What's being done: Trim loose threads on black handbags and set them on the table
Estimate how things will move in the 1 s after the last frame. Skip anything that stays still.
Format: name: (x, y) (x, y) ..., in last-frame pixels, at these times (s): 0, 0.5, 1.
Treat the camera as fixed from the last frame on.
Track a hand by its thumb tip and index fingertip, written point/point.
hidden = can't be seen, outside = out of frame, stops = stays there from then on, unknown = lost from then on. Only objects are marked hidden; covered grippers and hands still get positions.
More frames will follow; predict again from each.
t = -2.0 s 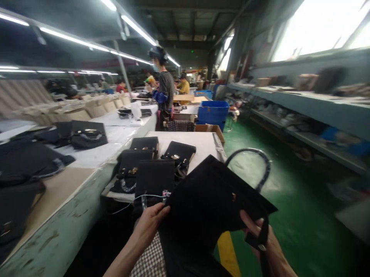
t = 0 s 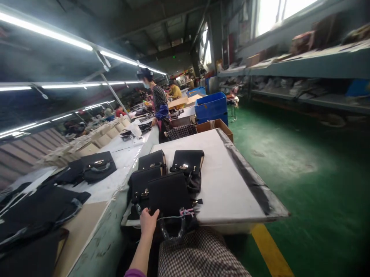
black handbag with wrapped handle: (169, 199) (170, 196) (181, 190)
left hand: (158, 205)/(156, 202) (161, 208)/(158, 205) (172, 227)/(166, 213)

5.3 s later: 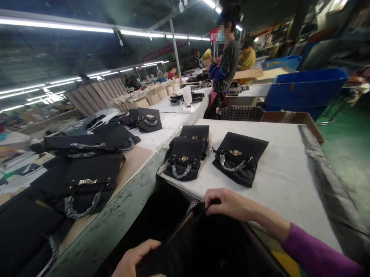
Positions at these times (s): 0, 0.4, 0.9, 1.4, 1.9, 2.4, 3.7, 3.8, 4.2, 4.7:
black handbag with wrapped handle: (208, 248) (200, 242) (203, 244) (195, 241) (194, 243) (199, 237) (200, 229) (202, 228) (211, 226) (216, 225)
right hand: (206, 214)/(207, 212) (201, 206)/(209, 207) (199, 201)/(204, 203) (199, 199)/(206, 202) (201, 201)/(206, 206) (202, 201)/(206, 206) (205, 203)/(209, 207) (205, 203)/(209, 206) (217, 210)/(220, 212) (221, 206)/(224, 210)

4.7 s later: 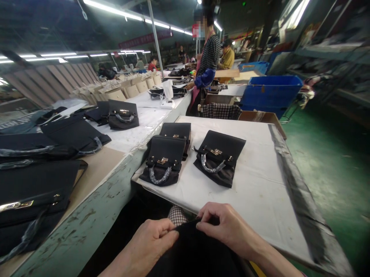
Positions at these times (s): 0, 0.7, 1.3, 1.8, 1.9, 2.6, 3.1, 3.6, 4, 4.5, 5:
black handbag with wrapped handle: (194, 252) (198, 249) (200, 255) (199, 255) (198, 255) (202, 253) (196, 255) (182, 275) outside outside outside
left hand: (178, 231)/(175, 247) (183, 231)/(190, 228) (181, 232)/(187, 229) (182, 234)/(187, 230) (182, 234)/(187, 230) (184, 238)/(193, 232) (190, 223)/(189, 233) (143, 258)/outside outside outside unknown
right hand: (201, 223)/(204, 228) (204, 226)/(204, 212) (209, 227)/(205, 233) (199, 229)/(203, 230) (199, 226)/(203, 231) (200, 219)/(204, 214) (194, 223)/(190, 227) (187, 224)/(187, 230) (190, 225)/(191, 232) (194, 226)/(193, 229) (198, 230)/(198, 233)

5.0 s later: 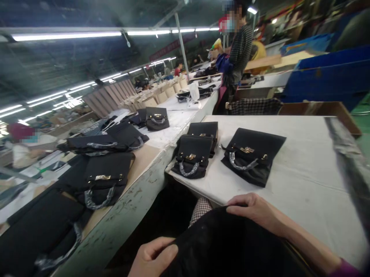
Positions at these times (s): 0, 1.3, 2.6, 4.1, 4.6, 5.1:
black handbag with wrapped handle: (228, 248) (223, 242) (234, 250) (237, 245) (238, 245) (243, 250)
right hand: (225, 208)/(224, 213) (222, 205)/(224, 210) (225, 206)/(224, 209) (229, 203)/(230, 207) (232, 206)/(232, 209) (232, 207)/(232, 211)

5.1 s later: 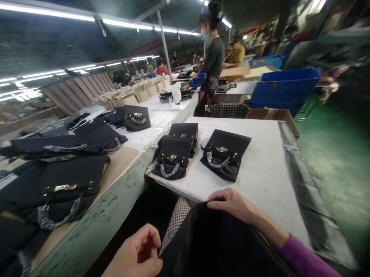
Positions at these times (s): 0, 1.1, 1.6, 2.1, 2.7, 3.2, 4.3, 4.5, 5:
black handbag with wrapped handle: (217, 245) (213, 244) (206, 249) (209, 244) (213, 244) (207, 243) (208, 242) (209, 244) (217, 251)
left hand: (166, 257)/(160, 247) (202, 213)/(205, 215) (178, 221)/(193, 218) (196, 217)/(196, 219) (198, 220)/(206, 211) (205, 218)/(202, 215) (214, 220)/(206, 216) (215, 224)/(215, 215) (221, 232)/(221, 234)

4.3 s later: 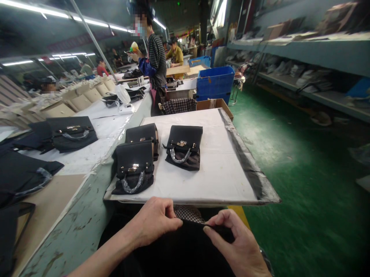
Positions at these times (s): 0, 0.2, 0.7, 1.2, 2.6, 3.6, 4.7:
black handbag with wrapped handle: (176, 252) (178, 253) (185, 257) (187, 260) (176, 254) (172, 257) (174, 256)
left hand: (179, 222)/(171, 223) (180, 226)/(180, 216) (186, 234)/(188, 234) (190, 236)/(188, 237) (161, 231)/(168, 229) (161, 231)/(161, 224) (162, 232)/(156, 239)
right hand: (208, 226)/(216, 226) (207, 228)/(215, 227) (207, 239)/(200, 233) (203, 244)/(212, 259) (180, 234)/(197, 232) (188, 249)/(194, 246) (183, 234)/(200, 235)

